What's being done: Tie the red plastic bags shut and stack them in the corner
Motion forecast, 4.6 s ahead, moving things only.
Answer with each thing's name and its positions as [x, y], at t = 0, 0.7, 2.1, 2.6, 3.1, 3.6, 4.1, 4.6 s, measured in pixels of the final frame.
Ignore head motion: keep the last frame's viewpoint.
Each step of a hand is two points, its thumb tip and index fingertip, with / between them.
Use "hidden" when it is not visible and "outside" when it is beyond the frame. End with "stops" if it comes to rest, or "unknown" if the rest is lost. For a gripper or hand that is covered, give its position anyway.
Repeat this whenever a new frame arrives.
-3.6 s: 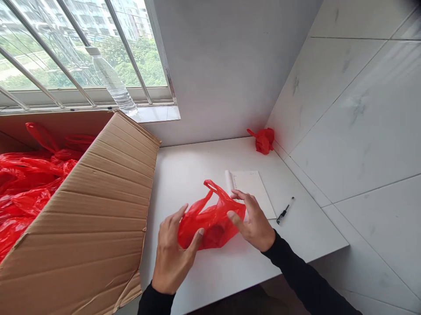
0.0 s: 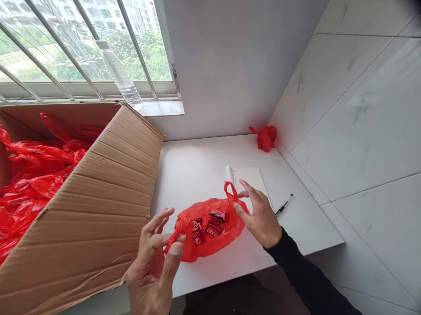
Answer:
red plastic bag of wrapped candies: [207, 229] [219, 235] [209, 235] [206, 236] [211, 242] [213, 242] [213, 230] [217, 227]
left hand: [178, 241]/[181, 240] [225, 229]/[224, 236] [200, 203]/[203, 225] [203, 207]/[201, 202] [206, 229]/[212, 235] [198, 222]/[210, 218] [172, 250]/[182, 233] [194, 224]/[200, 217]
right hand: [238, 203]/[240, 185] [225, 217]/[207, 209] [216, 217]/[221, 219] [211, 224]/[211, 224] [217, 201]/[207, 190] [209, 214]/[205, 216] [241, 202]/[242, 206] [236, 202]/[234, 207]

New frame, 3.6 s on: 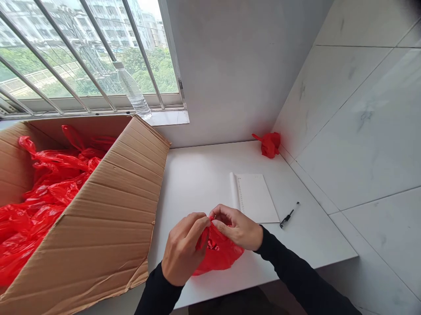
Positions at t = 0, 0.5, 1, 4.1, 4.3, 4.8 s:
red plastic bag of wrapped candies: [217, 249] [217, 237] [221, 235] hidden hidden hidden
knotted red plastic bag: [270, 144] [270, 144] [270, 144] [270, 144] [270, 144] [264, 135]
left hand: [202, 229]/[214, 225] [177, 256]/[187, 240] [198, 231]/[204, 223] unknown
right hand: [212, 222]/[209, 223] [245, 209]/[246, 213] [240, 210]/[238, 215] unknown

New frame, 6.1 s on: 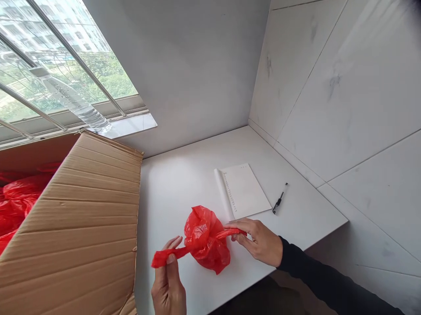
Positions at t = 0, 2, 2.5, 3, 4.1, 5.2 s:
knotted red plastic bag: [206, 239] [203, 260] [213, 255] [200, 257] [208, 245] [209, 247]
right hand: [234, 234]/[223, 233] [215, 245]/[212, 234] [216, 241]/[216, 239] [214, 250]/[212, 241] [219, 242]/[219, 244] [217, 246]/[220, 252]

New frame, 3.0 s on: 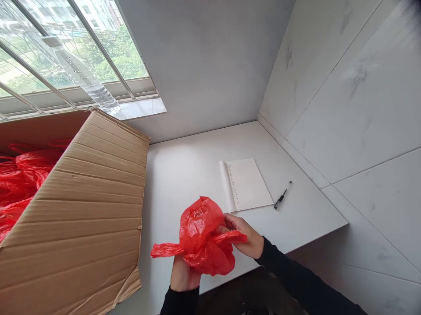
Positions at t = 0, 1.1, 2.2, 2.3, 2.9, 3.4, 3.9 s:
knotted red plastic bag: [205, 237] [213, 227] [215, 228] [215, 229] [209, 227] [211, 226] [212, 226]
right hand: [217, 233]/[213, 226] [221, 227]/[221, 229] [219, 230]/[221, 236] [221, 224]/[221, 236] [217, 238]/[211, 234] [218, 231]/[214, 230] [220, 236]/[217, 234]

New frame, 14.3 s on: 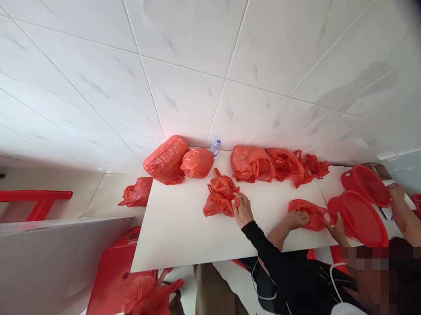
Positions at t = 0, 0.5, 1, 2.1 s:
pair of tied red plastic bags: [220, 196] [219, 198] [219, 201] [221, 208]

